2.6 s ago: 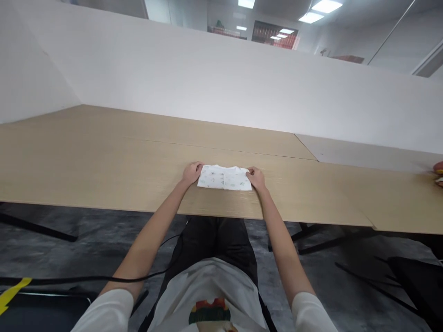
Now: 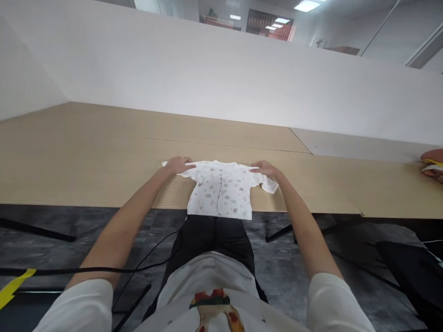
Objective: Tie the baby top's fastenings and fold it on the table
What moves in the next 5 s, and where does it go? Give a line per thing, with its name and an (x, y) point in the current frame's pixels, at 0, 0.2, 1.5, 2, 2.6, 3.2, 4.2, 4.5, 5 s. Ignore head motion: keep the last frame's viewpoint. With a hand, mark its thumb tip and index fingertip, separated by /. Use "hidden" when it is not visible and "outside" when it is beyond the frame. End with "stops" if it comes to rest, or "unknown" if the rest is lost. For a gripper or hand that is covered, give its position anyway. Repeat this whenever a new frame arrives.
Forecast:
left hand: (196, 167)/(191, 164) (180, 169)/(176, 168) (220, 166)/(221, 165) (220, 164)/(222, 166) (222, 164)/(223, 166) (223, 168)/(221, 171) (221, 172)/(223, 174) (223, 173)/(225, 173) (222, 183)/(222, 184)
right hand: (251, 171)/(252, 168) (265, 179)/(260, 173) (225, 165)/(222, 164) (224, 166)/(222, 164) (223, 162)/(225, 161) (229, 160)/(230, 158) (225, 173)/(223, 167) (224, 171)/(223, 166) (225, 173)/(228, 172)

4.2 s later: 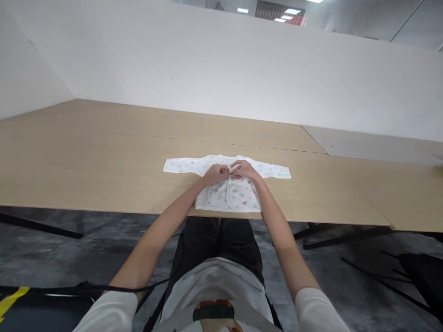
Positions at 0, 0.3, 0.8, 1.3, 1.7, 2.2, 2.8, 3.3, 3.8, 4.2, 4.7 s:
left hand: (228, 173)/(230, 175) (230, 174)/(232, 175) (229, 186)/(229, 186) (229, 186)/(227, 187) (228, 184)/(228, 186) (229, 183)/(231, 184) (225, 168)/(226, 169) (228, 162)/(230, 164) (230, 162)/(231, 162) stops
right hand: (233, 174)/(231, 168) (231, 172)/(230, 167) (233, 174)/(236, 174) (231, 188)/(236, 188) (232, 187)/(234, 189) (231, 179)/(234, 183) (240, 178)/(246, 179) (233, 163)/(234, 163) stops

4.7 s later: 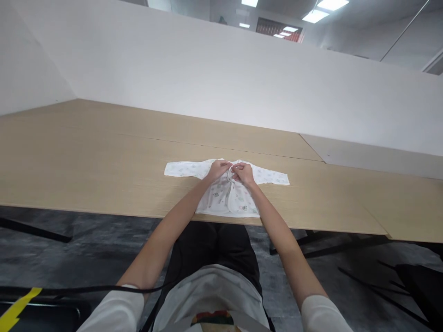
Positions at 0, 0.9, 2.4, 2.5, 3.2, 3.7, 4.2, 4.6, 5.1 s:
left hand: (231, 165)/(232, 167) (229, 166)/(231, 167) (230, 167)/(230, 166) (229, 167)/(230, 165) (228, 169)/(230, 170) (225, 172)/(227, 175) (223, 175)/(227, 178) stops
right hand: (232, 168)/(233, 168) (233, 169)/(231, 169) (232, 169)/(232, 172) (232, 169)/(232, 171) (234, 169)/(232, 171) (232, 171)/(230, 175) (226, 178)/(232, 179) (227, 178)/(232, 179) (233, 177)/(235, 182)

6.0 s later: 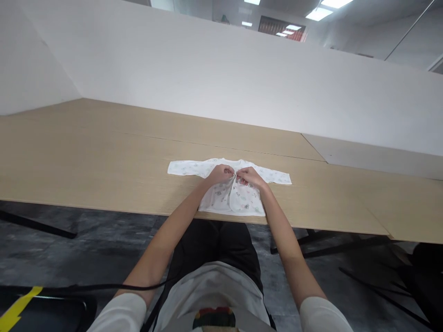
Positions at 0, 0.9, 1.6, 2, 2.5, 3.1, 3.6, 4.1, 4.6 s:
left hand: (232, 175)/(234, 175) (232, 174)/(234, 174) (229, 182)/(230, 187) (232, 189)/(236, 189) (234, 187)/(235, 188) (233, 187)/(231, 183) (230, 187)/(232, 184) stops
right hand: (238, 175)/(237, 179) (237, 176)/(239, 179) (231, 185)/(240, 190) (237, 190)/(243, 191) (235, 188)/(237, 188) stops

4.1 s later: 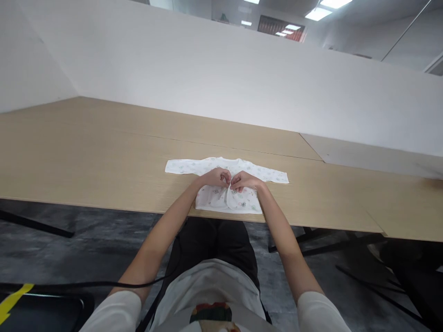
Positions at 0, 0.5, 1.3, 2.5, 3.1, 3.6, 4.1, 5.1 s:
white patterned baby top: (228, 187) (229, 187) (229, 186) (236, 131) (230, 175) (231, 175) (229, 175) (232, 177)
left hand: (228, 187)/(230, 183) (229, 186)/(230, 185) (229, 189)/(230, 184) (186, 113)/(180, 108) (167, 169)/(171, 169) (176, 166)/(174, 166) (175, 165)/(173, 162) (224, 166)/(226, 156)
right hand: (230, 190)/(230, 188) (230, 188)/(232, 188) (228, 190)/(237, 189) (296, 132)/(298, 134) (288, 187)/(286, 189) (297, 179)/(296, 180) (243, 169)/(237, 168) (273, 196)/(271, 194)

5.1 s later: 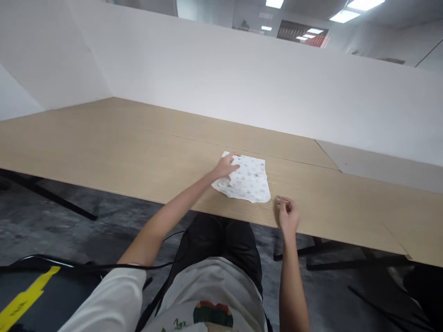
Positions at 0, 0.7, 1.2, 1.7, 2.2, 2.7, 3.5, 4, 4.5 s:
left hand: (237, 167)/(239, 157) (212, 186)/(217, 185) (216, 187)/(219, 188) (219, 159)/(221, 159) (224, 165)/(223, 166) (222, 163)/(222, 165) (222, 162)/(217, 170) (224, 167)/(223, 166) (225, 167)/(223, 166)
right hand: (283, 201)/(281, 199) (271, 199)/(266, 194) (271, 199)/(267, 196) (271, 175)/(269, 177) (263, 176)/(264, 179) (265, 173)/(263, 176) (260, 175)/(260, 174) stops

